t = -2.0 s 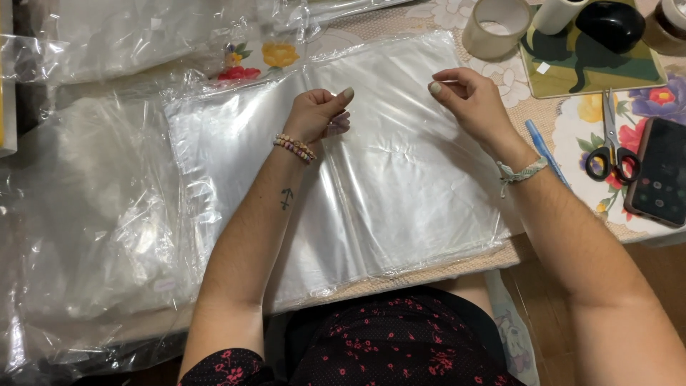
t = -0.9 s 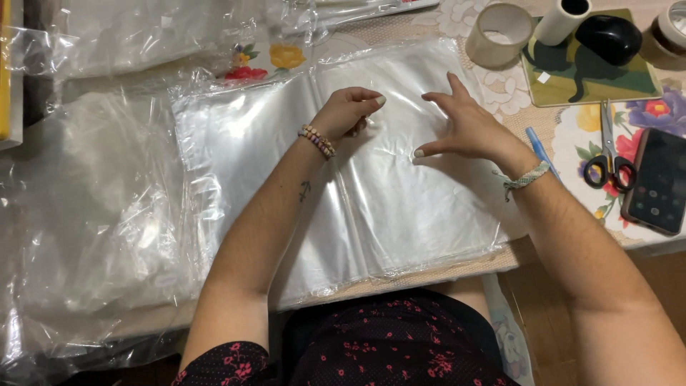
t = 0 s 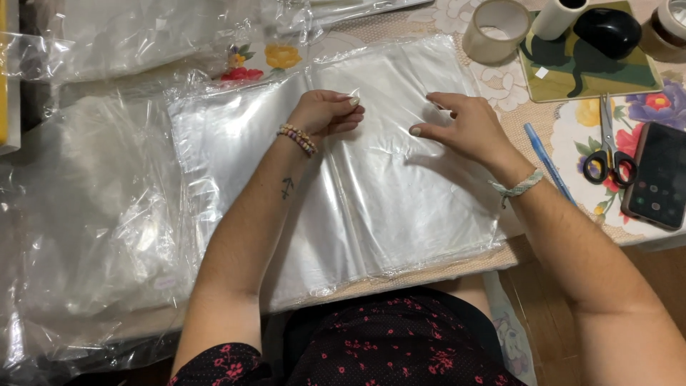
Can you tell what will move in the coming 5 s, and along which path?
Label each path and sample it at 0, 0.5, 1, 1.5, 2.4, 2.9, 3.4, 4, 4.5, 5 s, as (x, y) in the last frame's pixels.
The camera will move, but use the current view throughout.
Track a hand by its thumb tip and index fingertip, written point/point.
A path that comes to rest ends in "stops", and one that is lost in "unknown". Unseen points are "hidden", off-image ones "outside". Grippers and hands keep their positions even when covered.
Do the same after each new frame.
clear plastic bag: (381, 166) (267, 190) (262, 189) hidden hidden hidden hidden hidden hidden hidden
clear plastic bag: hidden (405, 162) (388, 160) (362, 171) (262, 191) (262, 191) hidden hidden hidden hidden
clear plastic bag: hidden hidden hidden hidden (398, 158) (386, 161) (276, 189) (261, 191) hidden hidden
clear plastic bag: hidden hidden hidden hidden hidden hidden hidden (387, 165) (281, 191) (265, 193)
left hand: (357, 103)/(355, 103) (187, 97)/(193, 96) (354, 90)/(364, 90) (350, 96)/(346, 103) (333, 59)/(344, 94) (353, 87)/(355, 81) (221, 103)/(218, 107) (295, 66)/(329, 112) (253, 127)/(250, 133) (225, 88)/(213, 85)
right hand: (413, 129)/(431, 98) (445, 103)/(463, 67) (414, 119)/(432, 83) (442, 96)/(454, 78) (421, 110)/(434, 80) (421, 108)/(430, 86) (443, 91)/(441, 87) (397, 143)/(403, 143) (411, 95)/(415, 79) (421, 91)/(423, 57)

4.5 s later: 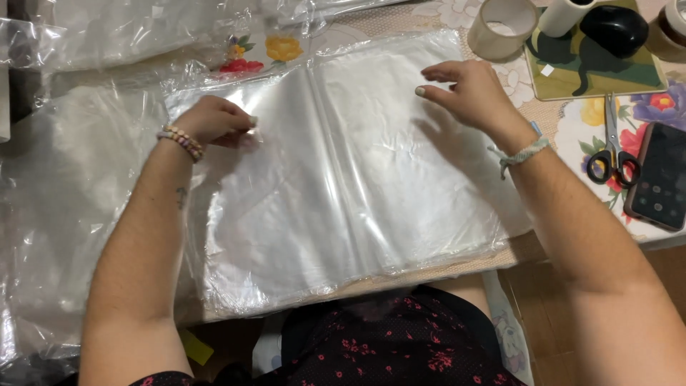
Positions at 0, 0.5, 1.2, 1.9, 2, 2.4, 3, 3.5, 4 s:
clear plastic bag: (284, 188) (267, 189) (267, 189) hidden hidden hidden hidden hidden hidden
clear plastic bag: hidden (407, 156) (378, 167) (342, 178) (319, 184) (275, 190) (266, 186) hidden hidden
clear plastic bag: hidden hidden hidden hidden (416, 157) (414, 152) (409, 158) (335, 185) (270, 188)
left hand: (255, 122)/(253, 128) (227, 81)/(216, 77) (352, 121)/(352, 118) (321, 125)/(312, 131) (302, 123)/(294, 126) (210, 142)/(217, 142) (148, 97)/(164, 80) (304, 156)/(305, 160) (183, 104)/(182, 109)
right hand: (419, 92)/(423, 76) (427, 89)/(431, 54) (405, 159)/(400, 113) (440, 107)/(448, 85) (449, 96)/(458, 75) (458, 92)/(468, 78) (451, 100)/(475, 64) (361, 213)/(339, 188) (426, 93)/(446, 51)

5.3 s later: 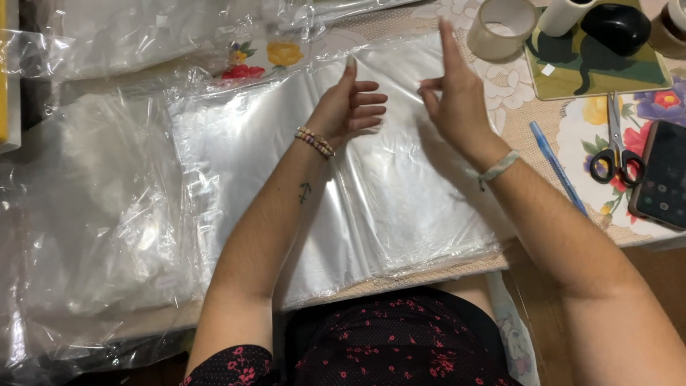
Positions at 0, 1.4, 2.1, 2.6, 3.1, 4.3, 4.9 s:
clear plastic bag: (407, 161) (385, 165) (267, 189) (262, 191) (262, 191) hidden hidden
clear plastic bag: hidden hidden (408, 154) (391, 161) (385, 162) (274, 189) (264, 188)
left hand: (353, 58)/(380, 88) (369, 66)/(354, 99) (197, 111)/(195, 105) (327, 80)/(346, 108) (353, 84)/(365, 100) (218, 117)/(218, 117) (292, 74)/(289, 84)
right hand: (422, 91)/(447, 21) (406, 102)/(414, 68) (420, 95)/(429, 63) (408, 106)/(413, 101) (393, 147)/(394, 119) (429, 77)/(431, 74) (404, 96)/(412, 94)

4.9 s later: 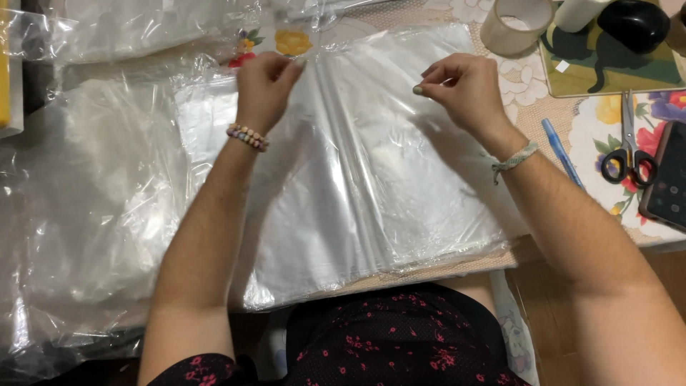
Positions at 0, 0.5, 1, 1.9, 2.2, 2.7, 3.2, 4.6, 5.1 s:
clear plastic bag: (407, 150) (389, 154) (390, 159) (414, 152) (364, 165) (279, 184) (266, 185) hidden hidden
clear plastic bag: hidden hidden hidden hidden hidden hidden (414, 155) (273, 185) hidden
clear plastic bag: hidden hidden hidden hidden hidden hidden hidden (413, 155) (358, 172)
left hand: (301, 63)/(297, 73) (358, 91)/(360, 89) (354, 62)/(367, 73) (367, 62)/(366, 56) (354, 83)/(339, 95) (183, 93)/(171, 94) (400, 94)/(390, 43) (254, 73)/(256, 77) (335, 141)/(336, 143)
right hand: (414, 88)/(422, 87) (392, 128)/(391, 122) (389, 139)/(406, 78) (452, 114)/(437, 85) (470, 98)/(456, 65) (428, 114)/(440, 53) (437, 102)/(452, 63) (444, 77)/(449, 59) (385, 155)/(371, 136)

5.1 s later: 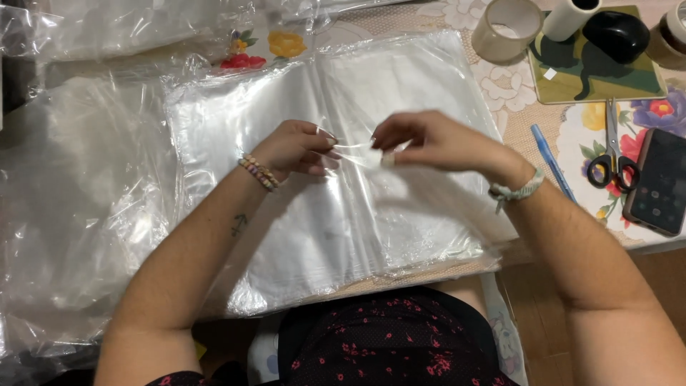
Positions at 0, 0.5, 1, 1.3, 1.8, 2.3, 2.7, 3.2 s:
clear plastic bag: (359, 177) (274, 189) (260, 191) (260, 191) (260, 191) hidden hidden hidden
clear plastic bag: hidden hidden (412, 155) (383, 161) (367, 166) (355, 170) (281, 188) (281, 188)
left hand: (335, 145)/(335, 146) (197, 115)/(204, 111) (295, 90)/(293, 99) (336, 84)/(352, 103) (347, 96)/(339, 103) (325, 95)/(321, 91) (200, 89)/(209, 102) (240, 154)/(236, 144)
right hand: (387, 160)/(372, 140) (421, 103)/(433, 68) (438, 90)/(462, 44) (403, 130)/(408, 86) (425, 94)/(433, 74) (421, 99)/(425, 91) (428, 110)/(426, 91) (428, 120)/(430, 101)

